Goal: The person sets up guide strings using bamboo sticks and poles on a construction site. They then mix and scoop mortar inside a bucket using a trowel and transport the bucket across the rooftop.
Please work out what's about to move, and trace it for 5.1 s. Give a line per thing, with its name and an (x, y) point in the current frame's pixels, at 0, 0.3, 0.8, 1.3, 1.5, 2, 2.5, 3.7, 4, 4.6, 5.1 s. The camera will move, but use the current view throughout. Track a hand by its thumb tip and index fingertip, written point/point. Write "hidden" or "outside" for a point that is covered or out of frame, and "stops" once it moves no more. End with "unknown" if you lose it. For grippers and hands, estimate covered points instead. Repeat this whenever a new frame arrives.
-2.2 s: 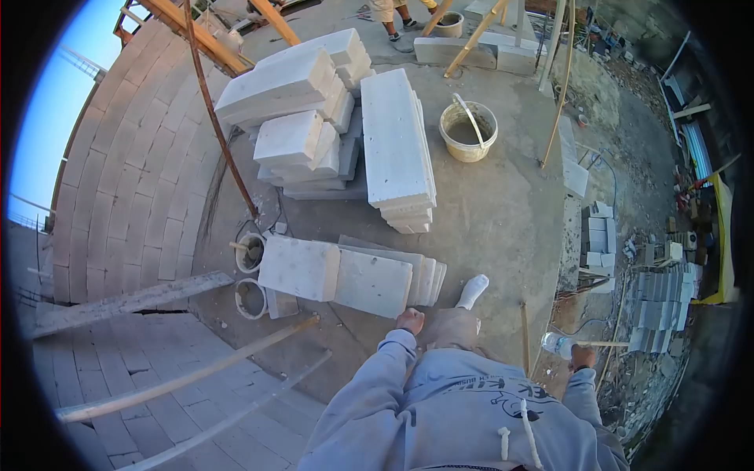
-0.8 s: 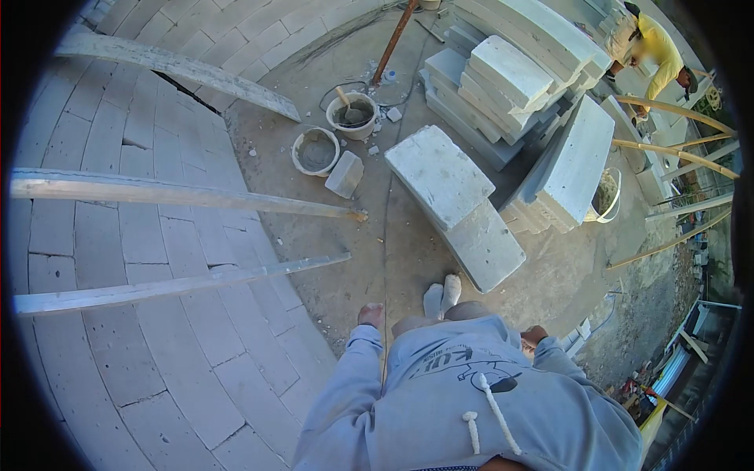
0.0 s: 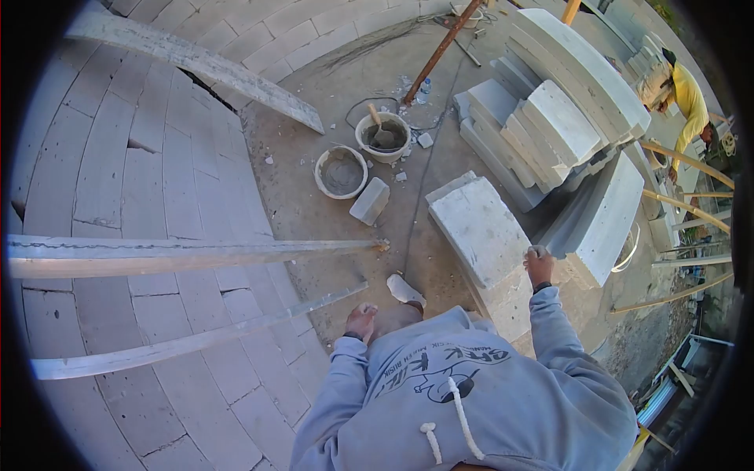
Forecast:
white mortar bucket with wire handle: (383, 137) (383, 137) (383, 137) (383, 137) (382, 136) (373, 125) (349, 137) (360, 416) (390, 422) (381, 386) (396, 357)
steel trowel with wooden handle: (381, 127) (381, 127) (381, 127) (381, 127) (381, 127) (377, 122) (361, 137) (354, 389) (386, 418) (405, 371) (416, 340)
left hand: (373, 311)/(373, 311) (353, 283)/(353, 277) (351, 281)/(352, 287) (362, 248)/(367, 261) (357, 235)/(363, 246) (342, 233)/(347, 242) (354, 262)/(356, 265) (445, 385)/(447, 375) (434, 437)/(430, 424) (397, 418)/(379, 425) (388, 396)/(378, 394)
right hand: (532, 249)/(528, 251) (475, 192)/(474, 195) (406, 167)/(412, 166) (391, 150)/(393, 146) (396, 154)/(399, 151) (374, 122)/(379, 121) (336, 113)/(347, 115) (324, 463)/(326, 444) outside/(355, 461) (360, 422)/(336, 409) (433, 341)/(432, 332)

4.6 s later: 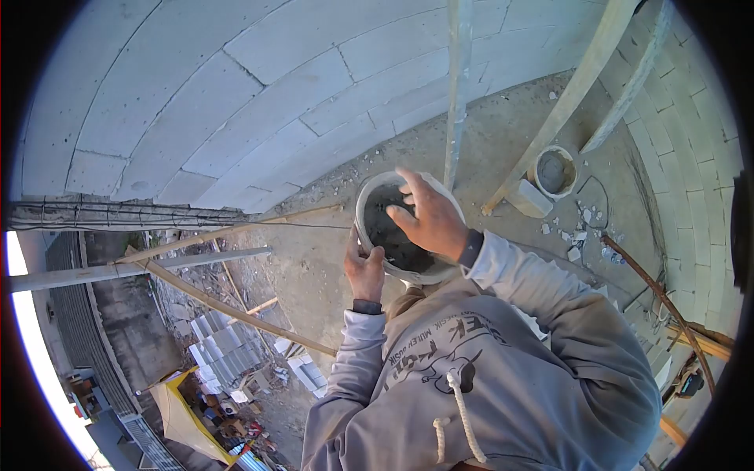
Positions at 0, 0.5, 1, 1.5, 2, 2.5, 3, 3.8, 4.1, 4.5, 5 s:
white mortar bucket with wire handle: (406, 227) (444, 245) (450, 245) (415, 246) (397, 249) (431, 251) (430, 245) (409, 247) (432, 242) (468, 237) (493, 215)
steel trowel with wooden handle: (413, 249) (434, 256) (451, 236) (405, 248) (412, 242) (421, 244) (409, 244) (405, 256) (454, 261) (535, 259) (567, 187)
left hand: (380, 252)/(358, 228) (412, 241)/(407, 226) (433, 248)/(436, 217) (389, 254)/(395, 230) (353, 270)/(359, 240) (397, 261)/(411, 228) (409, 267)/(419, 229) (357, 248)/(366, 214) (394, 233)/(403, 215) (439, 234)/(436, 214) (459, 230)/(454, 220)
right hand: (399, 215)/(407, 183) (459, 281)/(463, 277) (472, 265)/(473, 261) (435, 283)/(432, 277) (439, 267)/(443, 254) (440, 273)/(445, 268) (431, 270)/(432, 259) (435, 285)/(437, 273) (477, 296)/(482, 289) (545, 283)/(544, 283) (571, 194)/(576, 195)

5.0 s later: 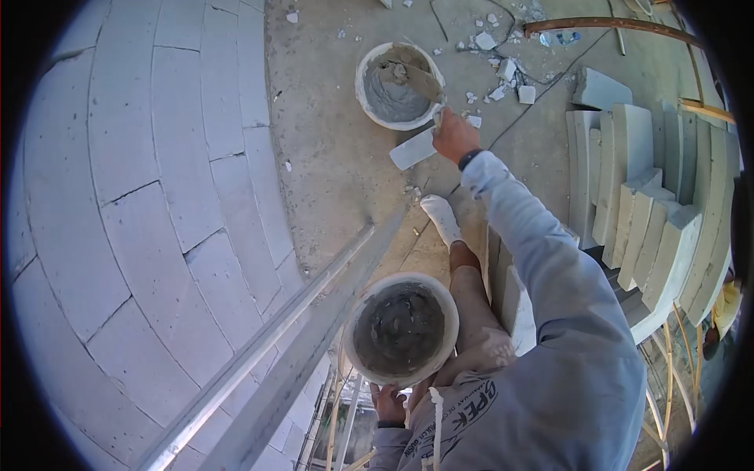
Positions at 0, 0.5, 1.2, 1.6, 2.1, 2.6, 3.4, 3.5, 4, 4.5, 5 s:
white mortar bucket with wire handle: (401, 330) (409, 310) (403, 322) (414, 332) (485, 424) (550, 450) (540, 434) (539, 431) (542, 438) (550, 445) (538, 443)
steel trowel with wooden handle: (428, 91) (414, 83) (446, 102) (524, 183) (644, 341) (567, 429) (515, 402) (511, 398) (512, 416) (553, 424) (554, 429)
left hand: (393, 387)/(383, 377) (393, 371)/(381, 354) (408, 385)/(403, 369) (408, 392)/(407, 380) (426, 455)/(432, 434) (536, 464)/(547, 444) (545, 435)/(561, 416) (540, 432)/(557, 413) (556, 438)/(570, 415) (578, 440)/(586, 424) (553, 445)/(571, 426)
right hand: (438, 131)/(446, 115) (417, 110)/(419, 105) (453, 140)/(460, 128) (521, 233)/(523, 226) (592, 387)/(603, 368) (551, 447)/(558, 446) (503, 420)/(505, 414) (494, 419)/(495, 414) (491, 438)/(491, 426) (514, 445)/(528, 435) (532, 439)/(536, 434)

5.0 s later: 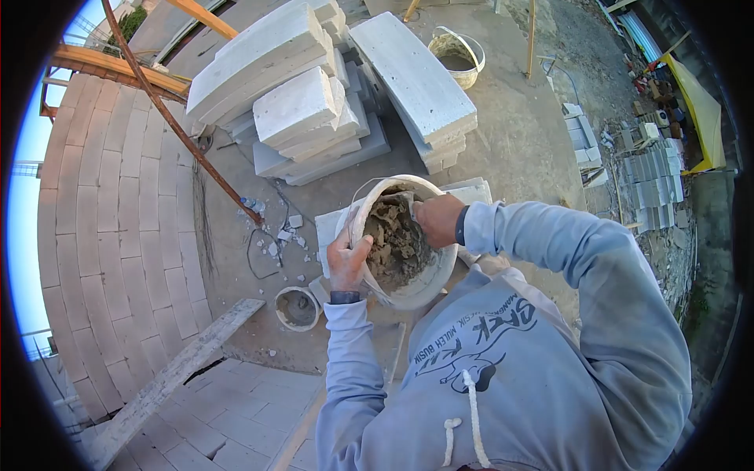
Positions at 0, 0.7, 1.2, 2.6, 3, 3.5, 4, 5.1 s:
white mortar bucket with wire handle: (401, 241) (395, 238) (401, 238) (376, 256) (369, 259) (354, 263) (343, 256) (262, 327)
steel trowel with wooden handle: (408, 207) (388, 195) (389, 229) (411, 274) (398, 272) (370, 271) (358, 246) (247, 270)
left hand: (369, 241)/(361, 216) (344, 219)/(347, 209) (353, 212)/(356, 203) (317, 256)/(326, 239) (307, 252)/(324, 245) (295, 269)/(311, 258) (284, 279)/(299, 270) (256, 356)/(262, 354)
right hand: (431, 229)/(432, 222) (428, 219)/(426, 210) (429, 237)/(425, 229) (446, 286)/(444, 272) (431, 286)/(428, 268) (397, 297)/(402, 278) (400, 268)/(403, 250) (262, 276)/(262, 264)

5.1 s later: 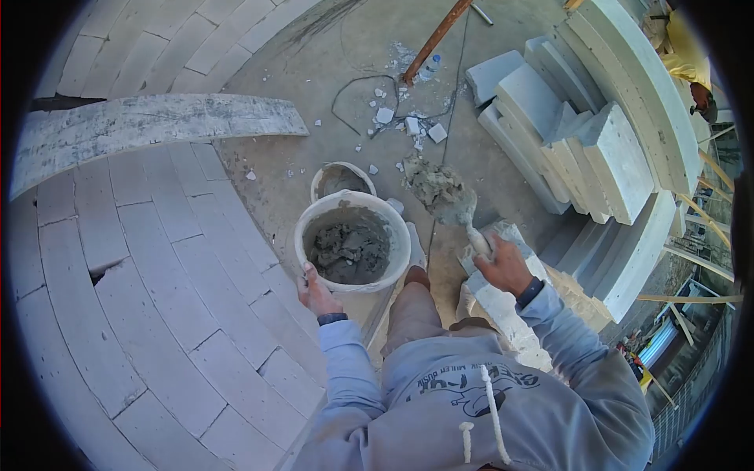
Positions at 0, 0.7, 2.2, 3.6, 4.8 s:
white mortar bucket with wire handle: (351, 243) (308, 231) (323, 221) (328, 206) (320, 200)
steel trowel with wooden handle: (454, 206) (349, 176) (343, 224) (350, 187) (349, 181)
left hand: (307, 269)/(310, 265) (279, 251)/(281, 249) (303, 219)/(306, 222) (297, 194)/(300, 199) (277, 222)/(282, 228)
right hand: (477, 260)/(484, 239) (375, 198)/(372, 188) (367, 235)/(367, 234) (384, 195)/(379, 188) (321, 195)/(327, 190)

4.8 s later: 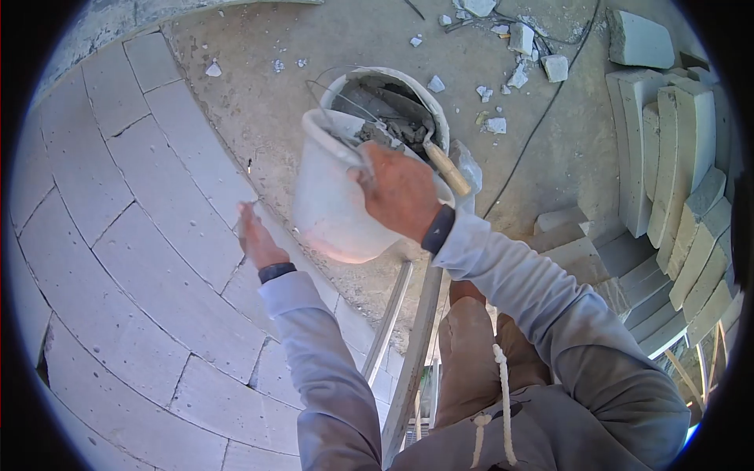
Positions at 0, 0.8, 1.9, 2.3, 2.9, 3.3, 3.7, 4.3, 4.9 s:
white mortar bucket with wire handle: (351, 188) (381, 145) (361, 238) (379, 194) (371, 185) (378, 179) (314, 238) (326, 224) (330, 220)
steel trowel with wooden handle: (434, 153) (434, 153) (434, 153) hidden hidden hidden (418, 137) (403, 142) (363, 203)
left hand: (246, 204)/(257, 200) (299, 156)/(296, 142) (227, 301)/(245, 271) (299, 300)/(296, 240) (329, 267)/(321, 251) (337, 252)/(338, 241) (284, 298)/(279, 285) (290, 259)/(288, 252) (311, 259)/(299, 240)
right hand: (355, 177)/(368, 159) (457, 89)/(449, 105) (322, 333)/(340, 320) (349, 295)/(343, 281) (487, 143)/(487, 139) (445, 148)/(452, 155) (430, 175)/(441, 156) (474, 202)/(472, 172) (408, 232)/(405, 219)

